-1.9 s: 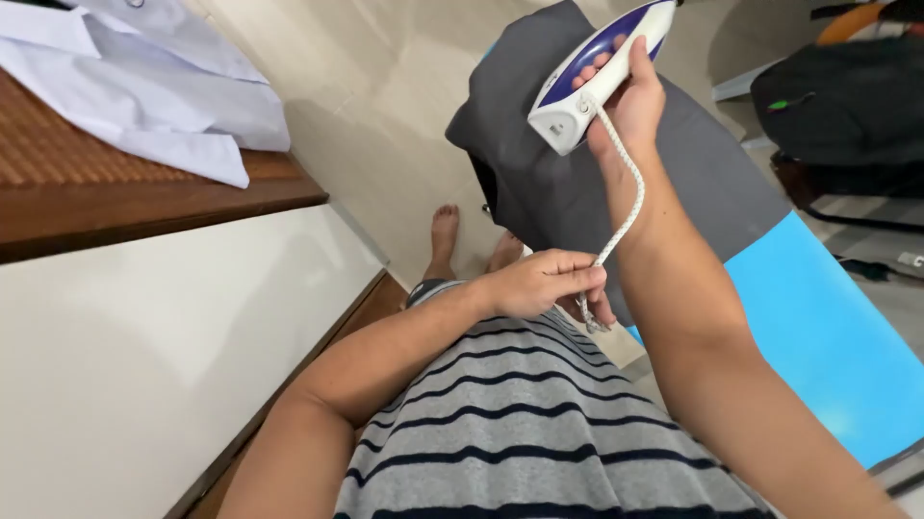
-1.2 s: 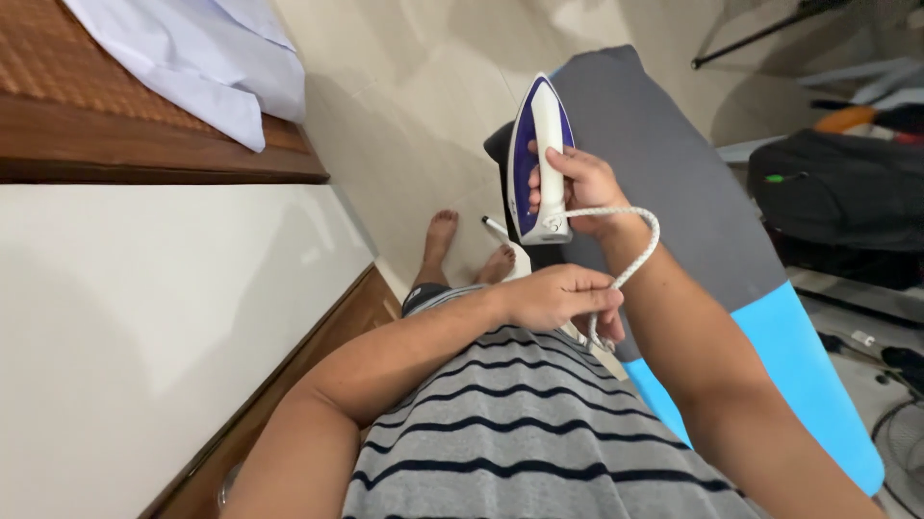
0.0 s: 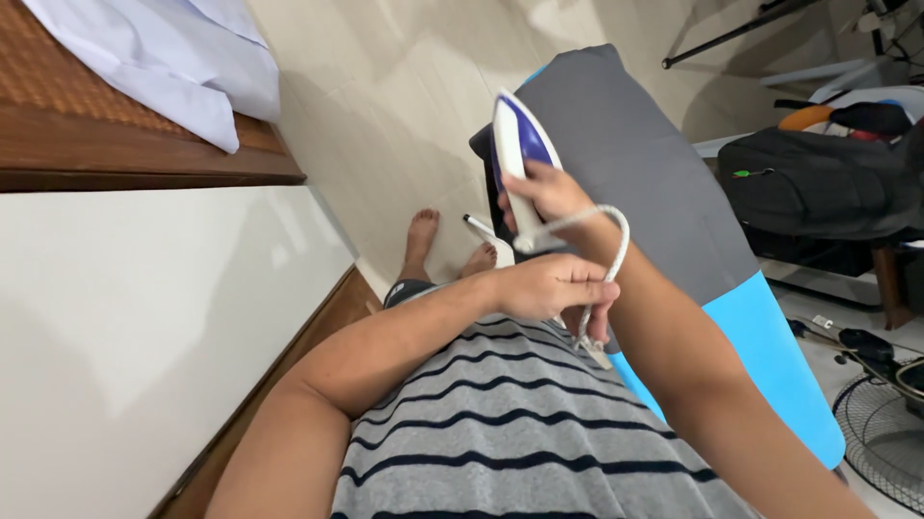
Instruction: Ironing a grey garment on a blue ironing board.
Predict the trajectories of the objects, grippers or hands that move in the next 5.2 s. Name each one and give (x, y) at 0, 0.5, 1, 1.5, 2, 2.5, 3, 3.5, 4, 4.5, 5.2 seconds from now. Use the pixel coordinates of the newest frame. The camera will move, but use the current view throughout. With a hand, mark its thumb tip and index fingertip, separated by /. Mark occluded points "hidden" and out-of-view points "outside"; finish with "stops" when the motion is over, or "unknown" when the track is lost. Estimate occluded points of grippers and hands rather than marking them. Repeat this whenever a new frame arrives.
white and purple iron: (524, 166) (520, 131) (525, 107) (547, 129) (558, 148) (584, 167) (599, 174) (624, 180) (650, 187) (677, 223) (641, 277)
left hand: (614, 288)/(599, 317) (609, 285)/(595, 313) (611, 264)/(598, 297) (633, 277)/(615, 310) (646, 287)/(622, 320) (655, 302)/(634, 331) (662, 316)/(639, 345) (660, 334)/(635, 360) (656, 345)/(630, 369) (666, 364)/(638, 383) (671, 397)/(638, 412)
right hand: (504, 169)/(503, 176) (500, 123)/(499, 135) (521, 77)/(514, 95) (572, 106)/(550, 108) (585, 129)/(564, 126) (615, 155)/(594, 150) (637, 165)/(614, 157) (662, 172)/(639, 162) (693, 178)/(673, 169) (722, 217)/(701, 206) (674, 282)/(656, 265)

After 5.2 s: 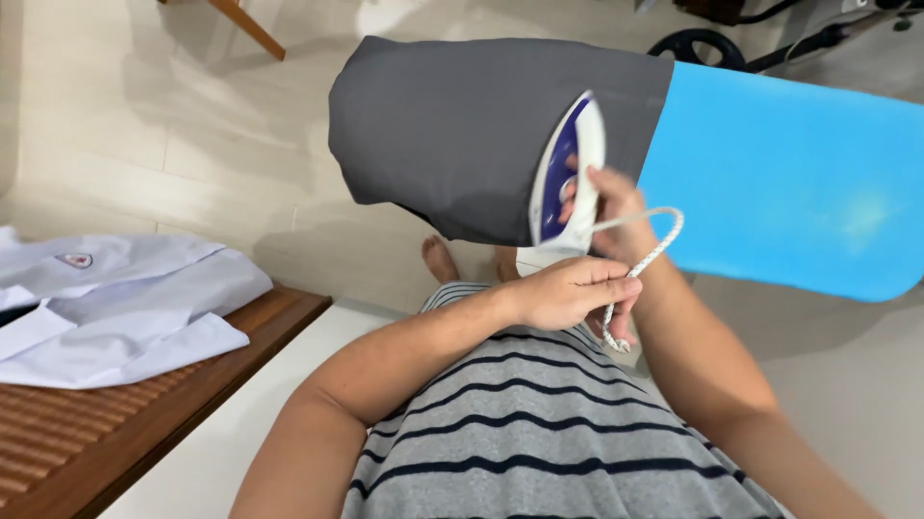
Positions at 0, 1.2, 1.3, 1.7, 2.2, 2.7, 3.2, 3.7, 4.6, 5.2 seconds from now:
white and purple iron: (569, 176) (622, 117) (634, 96) (579, 131) (532, 131) (499, 142) (446, 181) (414, 168) (356, 158) (374, 131)
left hand: (634, 281)/(621, 314) (643, 273)/(630, 302) (647, 265)/(633, 294) (617, 250)/(613, 278) (547, 223)/(552, 250) (530, 248)/(535, 275) (523, 274)/(526, 304) (495, 258)/(503, 288) (458, 242)/(474, 262) (468, 235)/(482, 261)
right hand: (596, 156)/(574, 153) (653, 93)/(625, 92) (662, 72)/(634, 73) (597, 113)/(573, 112) (545, 114)/(526, 114) (512, 117)/(494, 122) (458, 167)/(443, 168) (417, 148)/(404, 152) (341, 146)/(340, 155) (363, 103)/(357, 115)

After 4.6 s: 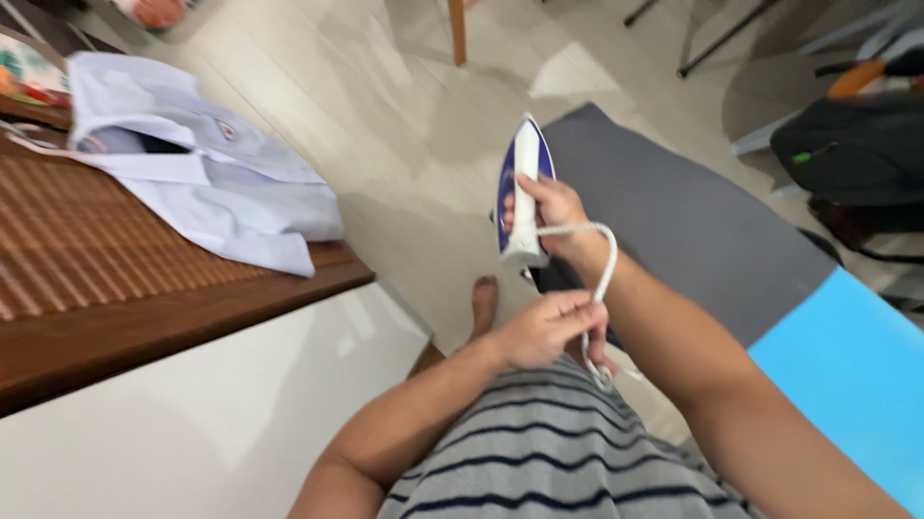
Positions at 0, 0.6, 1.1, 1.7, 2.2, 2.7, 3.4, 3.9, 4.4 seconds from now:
white and purple iron: (524, 190) (550, 178) (582, 178) (662, 191) (705, 232) (732, 243) (724, 323) (768, 291) (764, 243)
left hand: (597, 308)/(598, 332) (605, 307)/(602, 335) (622, 313)/(616, 338) (672, 344)/(661, 371) (673, 381)/(654, 403) (692, 398)/(671, 420) (750, 455)/(725, 472) (738, 447)/(722, 468) (719, 393)/(705, 416)
right hand: (521, 175)/(512, 180) (557, 154)/(545, 159) (600, 151)/(584, 154) (691, 173)/(670, 173) (753, 216)/(727, 211) (775, 229)/(746, 224) (754, 324)/(731, 309) (817, 279)/(788, 270) (814, 229)/(781, 223)

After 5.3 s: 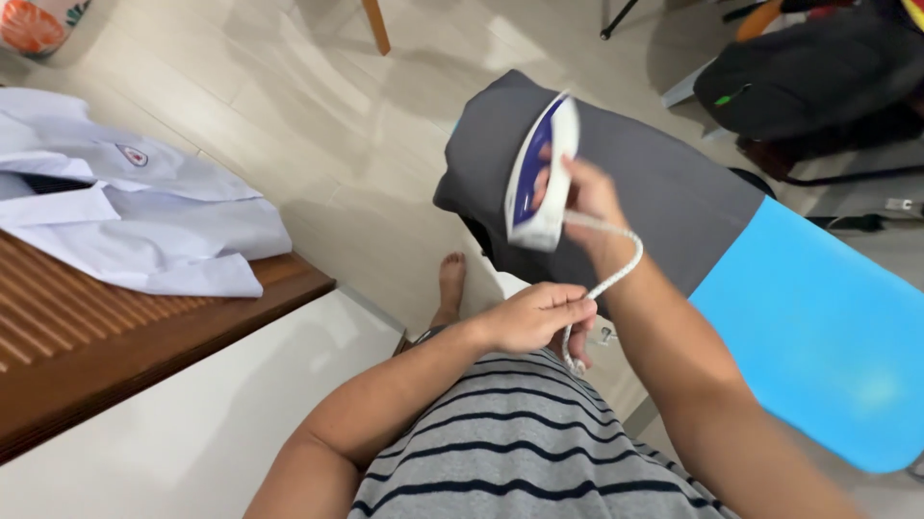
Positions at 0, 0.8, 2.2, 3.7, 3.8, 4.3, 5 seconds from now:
white and purple iron: (541, 173) (475, 125) (636, 205) (758, 409) (816, 442) outside outside
left hand: (589, 305)/(585, 330) (547, 272)/(549, 296) (663, 332)/(655, 358) (749, 476)/(738, 463) (772, 435)/(778, 415) (877, 417)/(903, 389) (836, 381)/(848, 351)
right hand: (566, 154)/(543, 156) (489, 103)/(477, 108) (642, 185)/(624, 181) (746, 415)/(734, 395) (797, 441)/(788, 421) outside outside

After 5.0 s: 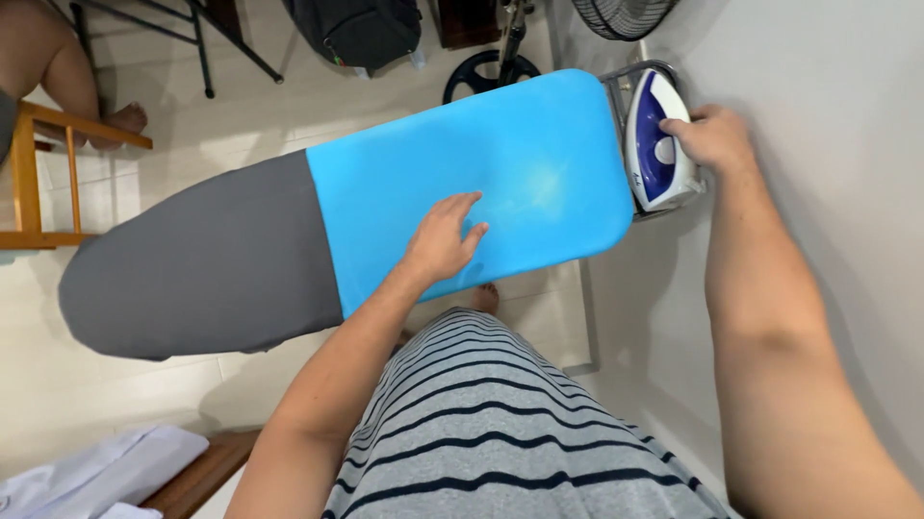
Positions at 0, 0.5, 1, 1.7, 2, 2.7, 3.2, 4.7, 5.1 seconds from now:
white and purple iron: (660, 141) (297, 242) stops
dark grey garment: (209, 262) (209, 262) (230, 266) (214, 272) (218, 272) (226, 271) (248, 270) (292, 141) (292, 141)
blue ironing board: (361, 219) (361, 219) (361, 219) (361, 219) (361, 219) (361, 219) (361, 219) (361, 206) (374, 203)
left hand: (482, 227)/(477, 194) (291, 245)/(272, 221) (113, 276)/(92, 262) (94, 303)/(101, 311) (80, 318)/(98, 315) (90, 335)/(106, 333) (95, 316)/(70, 303) (131, 138)/(106, 129) (170, 79)/(149, 63)
right hand: (669, 127)/(695, 118) (397, 215)/(409, 201) (342, 215)/(364, 213) (324, 235)/(329, 234) (349, 270)/(351, 267) (325, 256)/(335, 258) (283, 207)/(314, 218) (483, 285)/(495, 283) (473, 312)/(485, 312)

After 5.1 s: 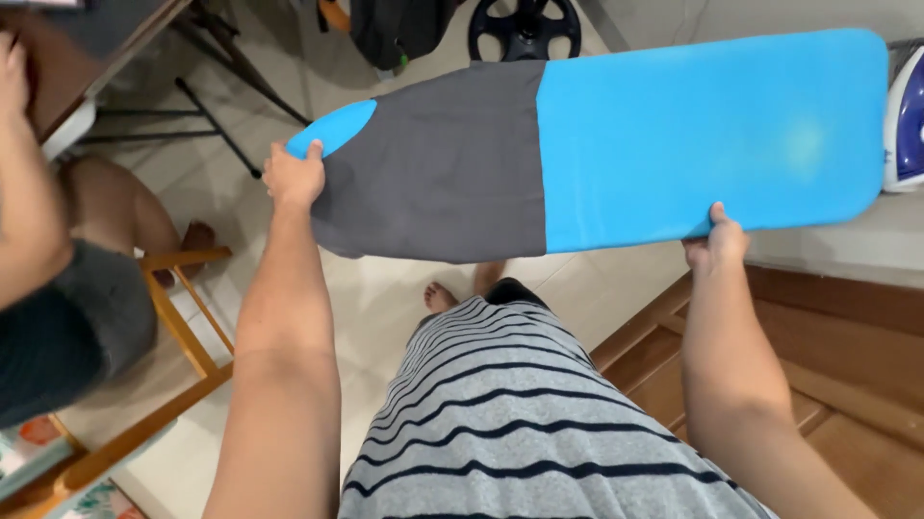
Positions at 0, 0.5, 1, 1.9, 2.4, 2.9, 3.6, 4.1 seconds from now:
dark grey garment: (440, 166) (440, 166) (458, 127) (468, 124) (473, 123) (465, 123) (473, 128) (487, 134)
blue ironing board: (592, 151) (614, 134) (625, 139) stops
left hand: (319, 149)/(285, 146) (345, 85)/(312, 74) (300, 103)/(310, 99) (361, 73)/(351, 69) (379, 77)/(373, 56) (426, 64)/(416, 57) (306, 131)/(324, 115) (367, 87)/(362, 66)
right hand: (719, 206)/(718, 204) (727, 212)/(725, 215) (560, 111)/(589, 118) (574, 90)/(583, 106) (580, 76)/(584, 92) (567, 103)/(577, 117) (587, 213)/(612, 220) (583, 190)/(613, 202)

